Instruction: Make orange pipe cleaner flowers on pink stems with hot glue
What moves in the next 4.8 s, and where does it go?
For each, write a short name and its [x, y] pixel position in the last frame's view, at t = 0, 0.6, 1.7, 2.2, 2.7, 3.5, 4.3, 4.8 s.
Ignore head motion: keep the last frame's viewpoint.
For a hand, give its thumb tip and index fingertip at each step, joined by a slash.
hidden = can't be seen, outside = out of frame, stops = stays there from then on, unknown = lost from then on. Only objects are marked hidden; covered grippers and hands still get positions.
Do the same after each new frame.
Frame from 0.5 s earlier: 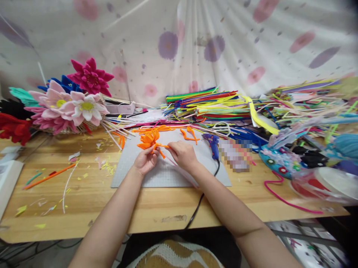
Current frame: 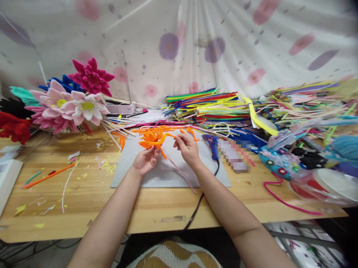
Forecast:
left hand: [154, 147]/[159, 145] [150, 142]/[153, 142] [157, 143]/[157, 150] [155, 140]/[156, 149] [156, 139]/[157, 144] [158, 140]/[162, 147] [162, 142]/[164, 149] [154, 141]/[159, 151]
right hand: [176, 137]/[174, 141] [163, 144]/[163, 146] [156, 148]/[156, 150] [155, 148]/[155, 151] [154, 137]/[154, 128] [158, 134]/[160, 133] [161, 134]/[162, 132] [164, 125]/[164, 127]

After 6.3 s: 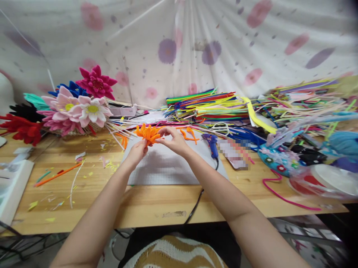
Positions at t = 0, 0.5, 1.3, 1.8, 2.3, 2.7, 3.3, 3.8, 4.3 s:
orange pipe cleaner flower on pink stem: [148, 135] [151, 139] [156, 145] [154, 140] [147, 136] [154, 135] [155, 131] [158, 131] [161, 132]
left hand: [147, 137]/[151, 146] [147, 142]/[145, 148] [154, 150]/[148, 150] [152, 147]/[147, 147] [150, 140]/[150, 144] [154, 139]/[158, 143] [154, 136]/[160, 137] [157, 137]/[159, 139] [161, 137]/[158, 146]
right hand: [157, 138]/[159, 136] [157, 142]/[155, 141] [155, 138]/[156, 135] [156, 138]/[159, 137] [165, 131]/[169, 131] [157, 139]/[166, 131] [157, 135]/[166, 131] [159, 136]/[159, 138] [157, 138]/[154, 139]

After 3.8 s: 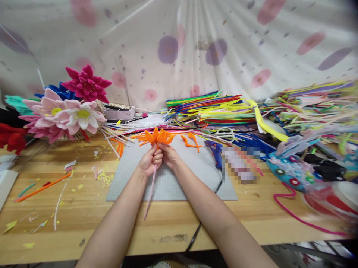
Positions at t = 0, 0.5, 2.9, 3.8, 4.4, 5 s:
orange pipe cleaner flower on pink stem: [157, 138] [160, 140] [148, 154] [122, 146] [130, 146] [143, 141]
left hand: [156, 145]/[158, 147] [160, 145]/[157, 155] [136, 130]/[142, 133] [117, 150]/[123, 142] [136, 142]/[142, 143] [149, 142]/[155, 142]
right hand: [158, 144]/[158, 145] [156, 148]/[152, 148] [144, 153]/[143, 153] [149, 150]/[150, 149] [149, 160]/[153, 162] [151, 149]/[152, 156]

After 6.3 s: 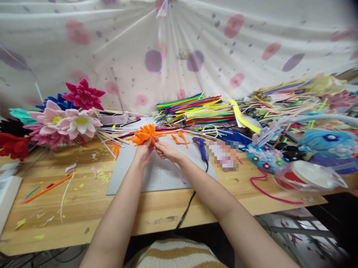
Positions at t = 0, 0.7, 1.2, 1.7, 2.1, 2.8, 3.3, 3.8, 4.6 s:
orange pipe cleaner flower on pink stem: [145, 136] [148, 138] [149, 138] [148, 135] [150, 137] [152, 138] [153, 138] [150, 136] [149, 140]
left hand: [152, 135]/[154, 137] [154, 138]/[157, 140] [154, 138]/[158, 140] [151, 136]/[155, 139] [151, 138]/[157, 140] [154, 141]/[157, 142] [156, 140]/[158, 145] [155, 140]/[155, 146] [156, 144]/[155, 151]
right hand: [153, 143]/[156, 149] [156, 146]/[158, 152] [156, 146]/[159, 152] [157, 146]/[157, 150] [152, 148]/[154, 151] [156, 141]/[159, 142] [158, 144]/[157, 145] [156, 143]/[154, 145] [157, 146]/[154, 147]

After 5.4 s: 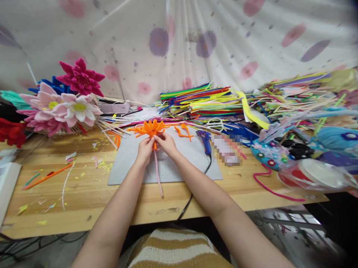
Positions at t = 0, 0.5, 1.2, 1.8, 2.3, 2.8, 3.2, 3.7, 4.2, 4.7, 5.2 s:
orange pipe cleaner flower on pink stem: [151, 130] [142, 131] [147, 133] [132, 136] stops
orange pipe cleaner petal: [180, 133] [178, 130] [167, 142] [151, 143] [150, 142] [152, 144] stops
blue hot glue gun: [206, 139] [206, 139] [206, 139] [206, 139] [204, 136] [180, 139] stops
left hand: [157, 136]/[158, 136] [148, 138]/[148, 139] [153, 143]/[148, 138] [153, 141]/[151, 141] [151, 141]/[149, 141] [154, 143]/[153, 143] stops
right hand: [155, 136]/[154, 137] [178, 134]/[177, 132] [172, 142]/[172, 144] [196, 150]/[194, 152] [197, 139]/[200, 140] [177, 142]/[179, 148] [175, 144]/[178, 150] stops

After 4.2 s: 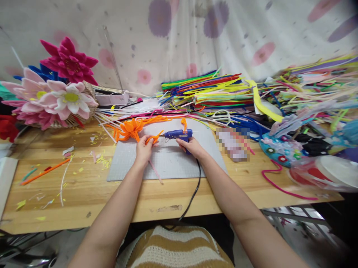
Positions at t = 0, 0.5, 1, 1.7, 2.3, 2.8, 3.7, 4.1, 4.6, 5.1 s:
right hand: [176, 139]/[181, 145] [176, 139]/[182, 146] [176, 139]/[183, 146] [177, 138]/[184, 145] [177, 138]/[184, 144] [178, 138]/[182, 142] [178, 137]/[178, 139] stops

